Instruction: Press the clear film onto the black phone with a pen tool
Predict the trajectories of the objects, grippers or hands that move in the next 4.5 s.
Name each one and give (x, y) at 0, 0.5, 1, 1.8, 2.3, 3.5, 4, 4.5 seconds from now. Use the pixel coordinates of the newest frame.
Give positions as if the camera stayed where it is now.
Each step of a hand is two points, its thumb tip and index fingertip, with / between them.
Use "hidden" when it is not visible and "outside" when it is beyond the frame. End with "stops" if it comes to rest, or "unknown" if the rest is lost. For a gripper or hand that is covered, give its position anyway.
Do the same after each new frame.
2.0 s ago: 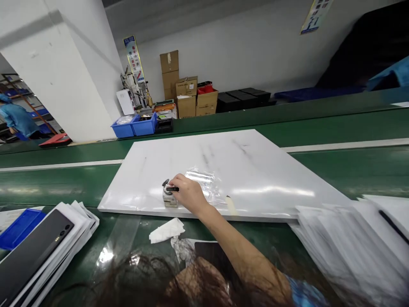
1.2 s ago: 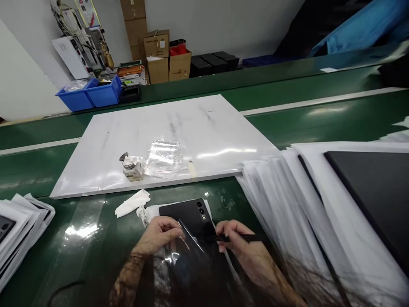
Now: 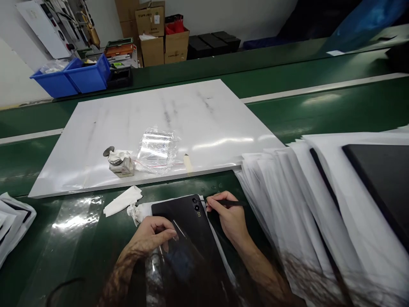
black pen tool: (226, 203) (225, 203) (224, 203) (228, 234) (234, 243) (227, 205) (215, 231) (222, 218)
right hand: (207, 196)/(215, 201) (204, 196)/(214, 203) (205, 195)/(214, 202) (205, 239)/(214, 240) (211, 241)/(222, 246) (206, 200)/(215, 206) (210, 216)/(193, 208) (213, 204)/(206, 196)

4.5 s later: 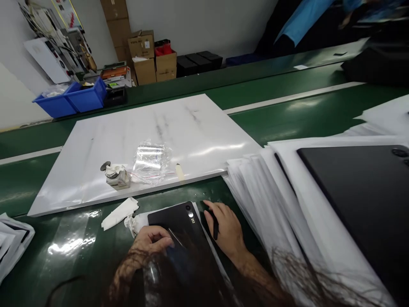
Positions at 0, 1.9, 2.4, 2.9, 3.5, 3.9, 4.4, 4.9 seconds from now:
black pen tool: (215, 223) hidden (126, 168) (178, 175) (195, 217) (201, 222) (172, 195) (128, 172)
small white wipe: (114, 171) (114, 171) (118, 165) (166, 167) (184, 207) (189, 203) (158, 184) (117, 167)

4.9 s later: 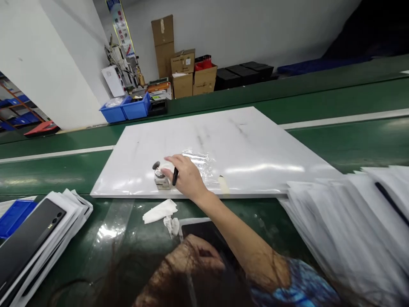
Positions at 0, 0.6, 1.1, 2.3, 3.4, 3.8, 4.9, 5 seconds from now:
black pen tool: (175, 176) (287, 293) (303, 303) (257, 235) (250, 280) (263, 267) (267, 241) (263, 243)
left hand: (222, 261)/(225, 264) (216, 254)/(216, 262) (215, 256)/(215, 262) (219, 259)/(222, 268) (221, 259)/(224, 251) (221, 259)/(224, 263) (222, 260)/(224, 266) (222, 260)/(224, 267)
right hand: (160, 166)/(159, 164) (312, 285)/(271, 283) (260, 289)/(274, 301) (232, 223)/(240, 232) (228, 268)/(223, 250) (259, 257)/(239, 254) (237, 230)/(249, 241) (235, 228)/(246, 239)

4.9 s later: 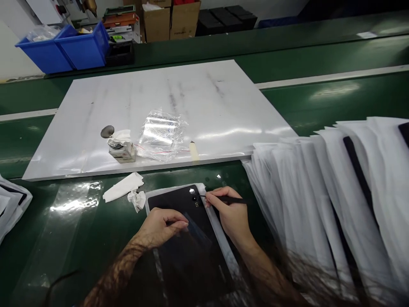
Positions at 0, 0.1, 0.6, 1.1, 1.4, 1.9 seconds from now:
black pen tool: (229, 200) (225, 201) (226, 203) (226, 204) (234, 208) (212, 212)
right hand: (203, 193)/(213, 201) (201, 192)/(211, 199) (201, 194)/(211, 202) (201, 194)/(211, 203) (218, 193)/(213, 192) (212, 201)/(194, 195)

